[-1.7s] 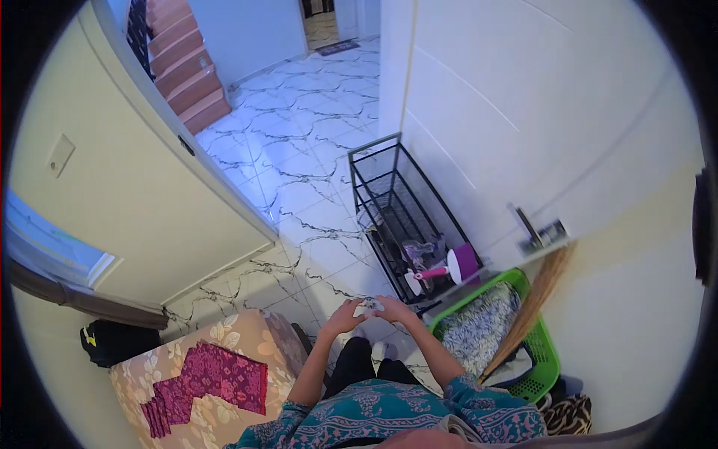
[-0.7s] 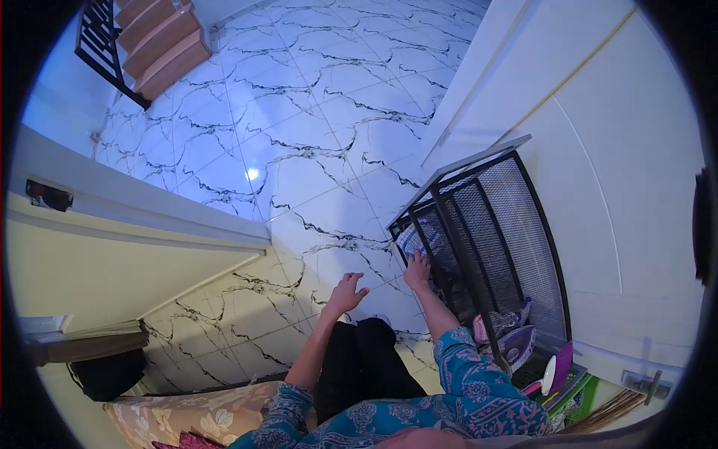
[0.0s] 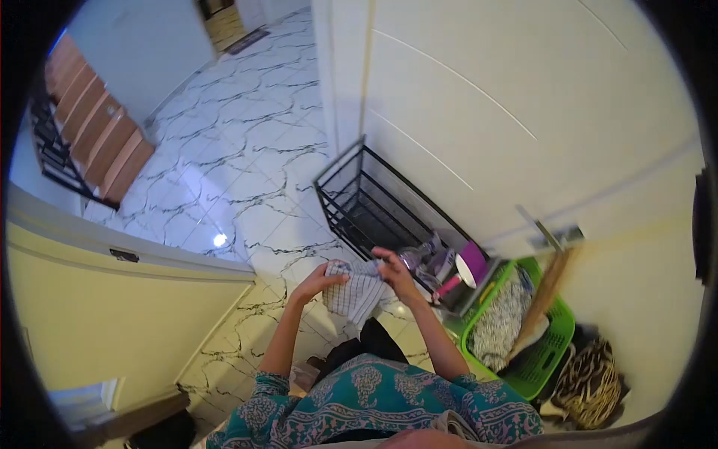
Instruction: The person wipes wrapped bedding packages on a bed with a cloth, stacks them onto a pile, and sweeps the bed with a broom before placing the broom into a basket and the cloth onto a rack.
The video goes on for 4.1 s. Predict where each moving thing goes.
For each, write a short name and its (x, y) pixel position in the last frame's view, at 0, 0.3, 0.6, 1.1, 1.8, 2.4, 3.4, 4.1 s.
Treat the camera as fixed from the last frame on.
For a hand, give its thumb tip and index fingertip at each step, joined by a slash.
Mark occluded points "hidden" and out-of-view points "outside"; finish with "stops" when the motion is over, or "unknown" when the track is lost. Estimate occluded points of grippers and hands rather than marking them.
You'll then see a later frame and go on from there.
white checked cloth: (356, 288) (428, 348) (492, 421) outside hidden hidden hidden hidden
left hand: (347, 279)/(348, 266) (416, 313)/(412, 308) (483, 383)/(488, 363) outside outside outside outside outside
right hand: (377, 272)/(372, 259) (443, 338)/(420, 318) (472, 392)/(473, 376) outside outside outside outside outside

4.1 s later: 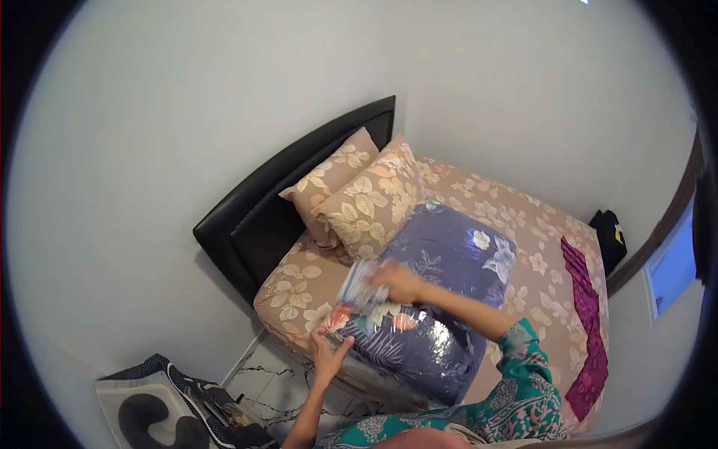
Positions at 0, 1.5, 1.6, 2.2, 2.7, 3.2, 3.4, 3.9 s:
white checked cloth: (361, 286) (500, 237) (452, 222) (361, 279) (384, 248) (464, 223) (426, 288) (499, 270)
plastic-wrapped purple floral bedding package: (424, 301) hidden (438, 291) (438, 290) (437, 295) (437, 295) (437, 295) (440, 301)
right hand: (385, 292)/(365, 282) (490, 243)/(499, 235) (451, 237)/(456, 225) (372, 295)/(359, 274) (389, 265)/(382, 243) (460, 240)/(463, 219) (430, 322)/(419, 289) (486, 294)/(498, 277)

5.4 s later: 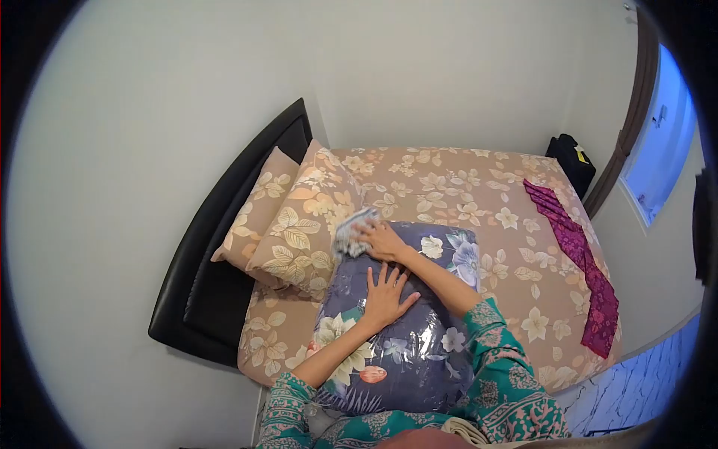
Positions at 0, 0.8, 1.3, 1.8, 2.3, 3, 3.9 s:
white checked cloth: (353, 232) (345, 305) (384, 372) (431, 370) (463, 240) (351, 213) (457, 258)
left hand: (415, 296)/(406, 269) (296, 333)/(300, 319) (367, 316)/(365, 293) (407, 289)/(398, 260) unknown
right hand: (366, 247)/(353, 231) (380, 311)/(352, 299) (408, 396)/(395, 380) (430, 400)/(432, 366) (451, 251)/(462, 240) (356, 225)/(366, 218) (447, 286)/(453, 263)

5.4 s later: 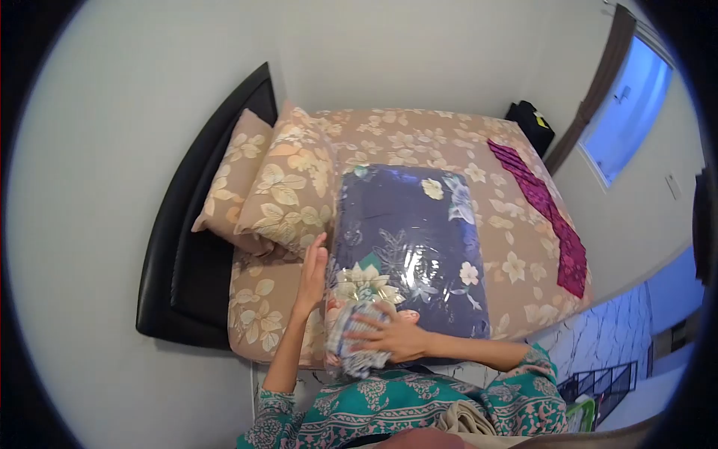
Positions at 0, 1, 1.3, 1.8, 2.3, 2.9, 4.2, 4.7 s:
white checked cloth: (359, 338) (452, 178) (476, 273) (472, 247) (548, 218) (494, 166) (360, 225) (339, 192)
plastic-wrapped purple floral bedding package: (406, 260) (419, 255) (421, 251) (411, 259) (483, 249) (472, 234) (403, 238) (396, 235)
left hand: (322, 250)/(324, 235) (397, 226)/(381, 203) (393, 225)/(378, 202) (343, 257)/(350, 269) (422, 239)/(430, 256) (411, 205)/(418, 201) (359, 260)/(323, 239) (359, 259)/(324, 241)
right hand: (391, 350)/(350, 344) (448, 196)/(452, 178) (473, 296)/(473, 272) (472, 247)/(461, 249) (537, 235)/(522, 234) (490, 182)/(489, 179) (376, 243)/(350, 232) (349, 201)/(337, 192)

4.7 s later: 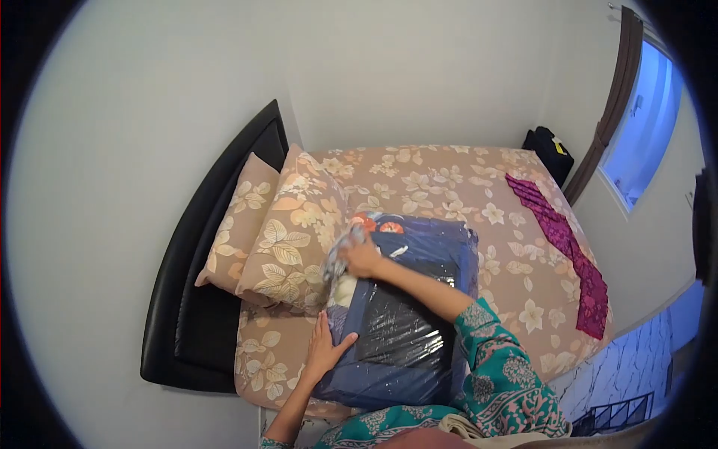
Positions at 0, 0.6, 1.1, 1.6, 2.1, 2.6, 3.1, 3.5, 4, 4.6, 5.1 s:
white checked cloth: (341, 256) (431, 342) (460, 342) (455, 256) (347, 382) (375, 416) (430, 395) (400, 340) (361, 242) (354, 205) (460, 229)
plastic-wrapped purple floral bedding package: (398, 309) (409, 313) (420, 312) (418, 321) (398, 313) (398, 326) (400, 326) (405, 318) (405, 318) (407, 301) (416, 304)
left hand: (356, 336)/(322, 312) (383, 329)/(354, 298) (413, 347)/(398, 315) (400, 347)/(386, 315) (303, 351)/(307, 350) (309, 369)/(315, 354) (327, 355)/(317, 332) (363, 324)/(344, 302) (374, 334)/(349, 311) (383, 332)/(360, 309) (387, 331)/(365, 308)
right hand: (350, 266)/(339, 255) (438, 375)/(432, 349) (460, 371)/(461, 344) (449, 277)/(462, 252) (372, 402)/(343, 387) (393, 424)/(380, 415) (429, 414)/(429, 402) (422, 357)/(397, 341) (367, 265)/(357, 247) (360, 212)/(365, 214) (472, 244)/(468, 232)

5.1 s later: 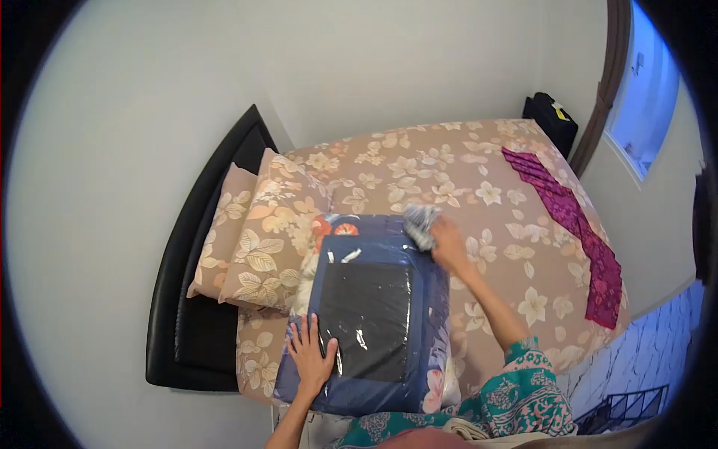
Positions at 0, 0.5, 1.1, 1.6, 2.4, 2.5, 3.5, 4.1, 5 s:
white checked cloth: (421, 226) (394, 266) (342, 244) (358, 229) (319, 230) (395, 215) (440, 364) (460, 311) (446, 359)
plastic-wrapped purple floral bedding package: (368, 312) (367, 317) (381, 329) (383, 336) (369, 328) (366, 326) (382, 335) (385, 338) (390, 342)
left hand: (336, 341)/(313, 317) (297, 311)/(297, 308) (314, 342)/(303, 335) (320, 352)/(304, 332) (367, 346)/(349, 316) stops
right hand: (436, 241)/(431, 228) (418, 289)/(402, 262) (360, 264)/(348, 242) (372, 239)/(372, 226) (333, 232)/(326, 223) (398, 218)/(399, 214) (456, 386)/(433, 364) (450, 325)/(466, 299) (446, 381)/(444, 356)

